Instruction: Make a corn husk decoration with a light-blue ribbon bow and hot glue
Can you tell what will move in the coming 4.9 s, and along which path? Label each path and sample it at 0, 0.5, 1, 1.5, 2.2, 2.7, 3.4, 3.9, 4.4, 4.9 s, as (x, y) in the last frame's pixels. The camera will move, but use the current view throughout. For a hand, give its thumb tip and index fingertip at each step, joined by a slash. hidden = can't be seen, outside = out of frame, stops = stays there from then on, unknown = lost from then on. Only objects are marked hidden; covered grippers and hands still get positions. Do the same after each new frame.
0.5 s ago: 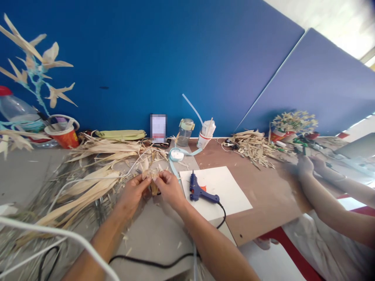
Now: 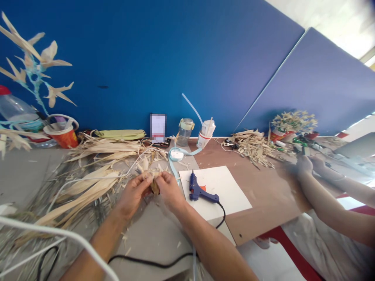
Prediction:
small folded corn husk piece: (154, 182) (142, 170) (153, 175) (147, 171) (137, 168) (145, 170) (129, 167) (132, 166) (130, 164) (148, 171)
black-handled scissors: (154, 186) (154, 186) (154, 186) (154, 186) (154, 186) (154, 186) (152, 183) (152, 183) (161, 169) (168, 164)
left hand: (154, 179)/(152, 184) (151, 175)/(149, 178) (159, 182)/(156, 183) (152, 177)/(150, 179) (143, 171)/(141, 176) (150, 175)/(147, 179) (138, 169)/(133, 176) (141, 171)/(137, 176) (138, 169)/(137, 172) (152, 177)/(149, 180)
right hand: (156, 176)/(158, 180) (169, 165)/(168, 158) (157, 176)/(158, 179) (162, 170)/(163, 174) (164, 168)/(163, 173) (157, 173)/(158, 177) (157, 188)/(159, 182) (159, 186)/(158, 176) (163, 172)/(161, 165) (159, 174)/(163, 161)

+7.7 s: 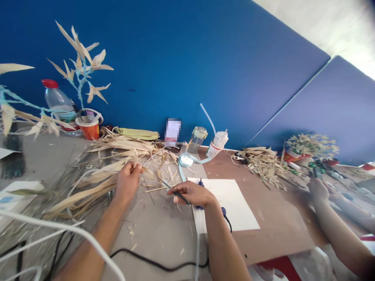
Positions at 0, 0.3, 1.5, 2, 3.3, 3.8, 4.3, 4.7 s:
small folded corn husk piece: (137, 162) (142, 165) (148, 168) (149, 168) (140, 162) (143, 164) (151, 169) (151, 169)
left hand: (142, 164)/(140, 169) (145, 165)/(143, 171) (150, 170)/(149, 173) (151, 170)/(149, 174) (144, 164)/(142, 170) (146, 166)/(144, 171) (154, 172)/(150, 176) (154, 172)/(150, 176)
right hand: (172, 200)/(166, 198) (172, 204)/(167, 199) (171, 204)/(168, 205) (171, 204)/(166, 203) (172, 201)/(169, 196) (174, 205)/(169, 201) (174, 207)/(169, 203) (174, 206)/(169, 204)

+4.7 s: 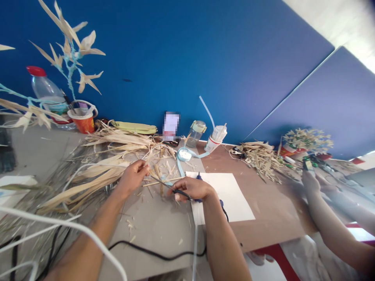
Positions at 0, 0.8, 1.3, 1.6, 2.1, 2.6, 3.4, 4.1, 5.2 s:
small folded corn husk piece: (148, 163) (149, 165) (149, 165) (149, 165) (151, 166) (150, 165) (149, 165) (138, 158) (144, 160)
black-handled scissors: (174, 190) (174, 190) (173, 193) (173, 195) (174, 192) (174, 191) (173, 189) (172, 183) (170, 176)
left hand: (151, 166)/(148, 170) (152, 168)/(147, 173) (153, 167)/(147, 172) (152, 168)/(147, 172) (154, 169)/(148, 172) (152, 167)/(147, 172) (152, 167)/(148, 172) (142, 160)/(140, 164) (151, 164)/(148, 167)
right hand: (172, 200)/(167, 198) (170, 200)/(169, 200) (172, 204)/(167, 200) (173, 208)/(167, 203) (172, 202)/(168, 200) (171, 200)/(168, 199) (170, 198)/(168, 198) (172, 194)/(165, 188) (167, 178)/(168, 177)

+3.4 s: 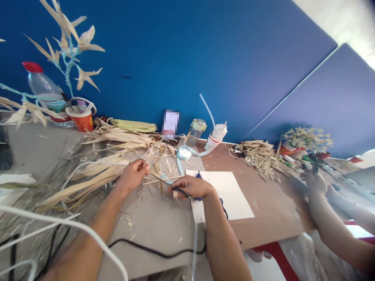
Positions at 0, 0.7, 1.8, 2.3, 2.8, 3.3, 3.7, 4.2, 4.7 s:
small folded corn husk piece: (148, 163) (137, 156) (144, 158) (147, 158) (145, 158) (159, 161) (161, 164) (164, 169) (165, 171)
black-handled scissors: (173, 187) (172, 182) (170, 174) (189, 180) stops
left hand: (151, 166)/(147, 170) (142, 158)/(140, 163) (151, 162)/(147, 166) (154, 164)/(149, 169) (151, 161)/(158, 164) (159, 170)/(159, 163) (161, 173)/(158, 167) (163, 178)/(161, 173) (164, 180)/(161, 176)
right hand: (170, 196)/(167, 197) (172, 193)/(165, 187) (167, 177)/(168, 176) (164, 172)/(162, 166) (172, 165)/(171, 169) (177, 162)/(177, 166) (172, 166)/(172, 170) (171, 171)/(170, 173) (168, 170)/(170, 175)

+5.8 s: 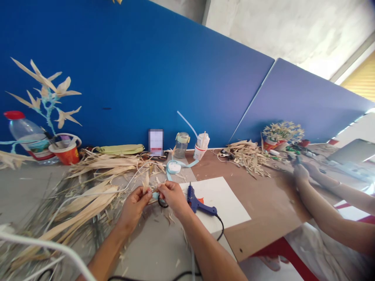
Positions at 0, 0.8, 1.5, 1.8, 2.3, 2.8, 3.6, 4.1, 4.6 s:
small folded corn husk piece: (147, 183) (144, 183) (157, 192) (158, 199) (157, 201) (154, 199) (132, 186) (135, 187) (137, 186)
left hand: (153, 191)/(151, 194) (144, 187)/(143, 191) (153, 195)/(151, 198) (150, 203)/(149, 203) (151, 200)/(150, 203) (147, 198)/(147, 199) (133, 193)/(130, 196) (137, 194)/(135, 193) (139, 192)/(135, 192)
right hand: (158, 184)/(160, 193) (158, 186)/(159, 188) (155, 190)/(158, 193) (154, 193)/(156, 197) (154, 192)/(159, 196) (158, 187)/(154, 195) (181, 169)/(176, 169) (139, 180)/(142, 184) (141, 180)/(144, 186)

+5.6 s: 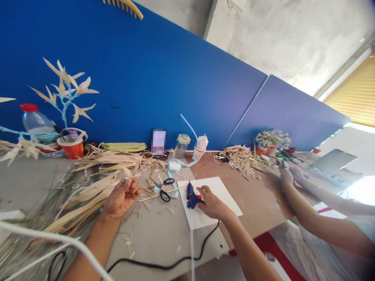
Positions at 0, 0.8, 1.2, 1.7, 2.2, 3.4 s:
small folded corn husk piece: (128, 176) (137, 176) (140, 178) (141, 181) (147, 190) (147, 190)
blue hot glue gun: (193, 197) (203, 185) (208, 173) (180, 182) (173, 185) (173, 186)
left hand: (132, 181)/(131, 185) (139, 182)/(137, 187) (140, 184)/(135, 189) (139, 186)/(138, 189) stops
right hand: (199, 205)/(196, 191) (206, 195)/(202, 184) (202, 183)/(199, 181) (180, 192)/(173, 189) (181, 194)/(171, 198) (177, 194)/(174, 201)

